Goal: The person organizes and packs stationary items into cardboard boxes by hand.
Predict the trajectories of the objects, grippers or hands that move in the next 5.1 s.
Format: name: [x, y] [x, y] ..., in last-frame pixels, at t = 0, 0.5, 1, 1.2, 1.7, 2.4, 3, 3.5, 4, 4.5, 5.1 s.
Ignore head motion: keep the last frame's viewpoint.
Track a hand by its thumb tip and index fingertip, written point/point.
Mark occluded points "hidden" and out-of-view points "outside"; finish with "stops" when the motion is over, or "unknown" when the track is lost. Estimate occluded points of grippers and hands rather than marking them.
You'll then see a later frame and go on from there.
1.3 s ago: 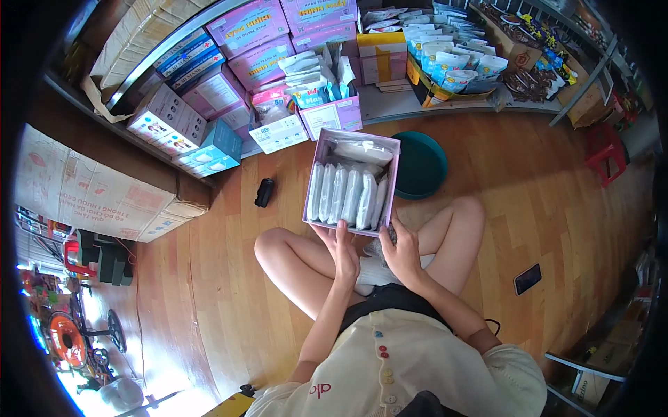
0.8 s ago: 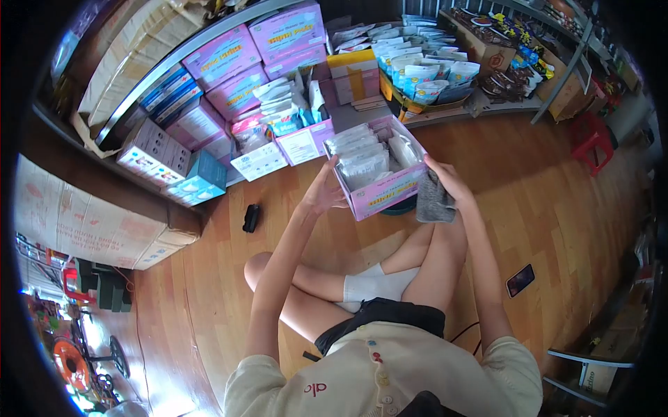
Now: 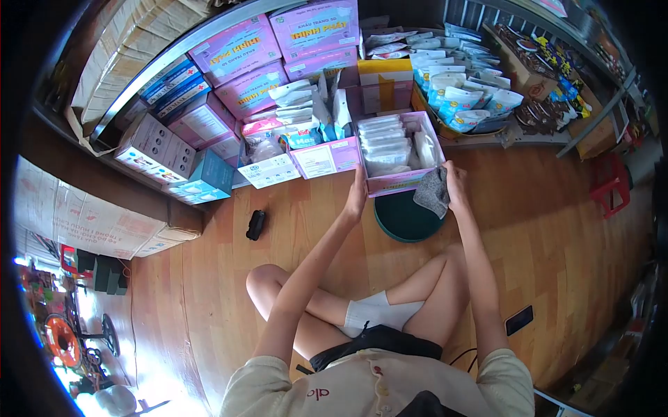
pink box of white packets: [400, 152] [392, 132] stops
gray cloth: [431, 193] [419, 159] [413, 155] [414, 159] [417, 193] [444, 281] [444, 282] [443, 278] [446, 279] [448, 277] [444, 283]
pink box of blue and white packets: [318, 136] [318, 136] [318, 136] [318, 136] [318, 136] [318, 136] [318, 136] [318, 136] [318, 136] [322, 142] [327, 209]
left hand: [358, 167]/[366, 165] [386, 170]/[383, 157] [385, 165]/[380, 148] [383, 170]/[378, 150] [354, 166]/[347, 151] [254, 160]/[258, 170] [251, 164]/[254, 167] [318, 173]/[306, 155] [335, 162]/[328, 144] [342, 166]/[332, 158] [311, 254]/[303, 242]
right hand: [445, 161]/[440, 174] [432, 129]/[425, 137] [428, 123]/[423, 129] [421, 129]/[421, 131] [417, 167]/[427, 154] [456, 254]/[446, 250] [459, 253]/[449, 250] [459, 250]/[448, 246] [465, 253]/[453, 248] [468, 253]/[455, 247] [456, 255]/[446, 247]

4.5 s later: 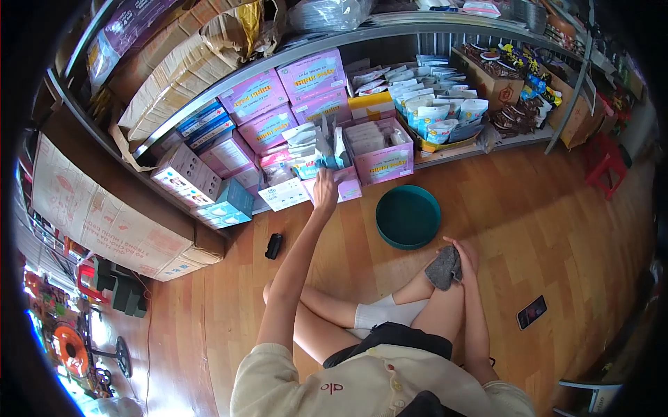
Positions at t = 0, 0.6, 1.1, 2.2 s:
gray cloth: [444, 267] [440, 272] [391, 264] [380, 273]
pink box of blue and white packets: [325, 165] [330, 213] [336, 253] [328, 253]
left hand: [341, 181]/[332, 175] [318, 249]/[311, 238] [313, 276]/[313, 265] [282, 234]/[276, 225]
right hand: [457, 241]/[446, 239] [446, 243]/[437, 239] [372, 247]/[377, 227] [363, 270]/[365, 234]

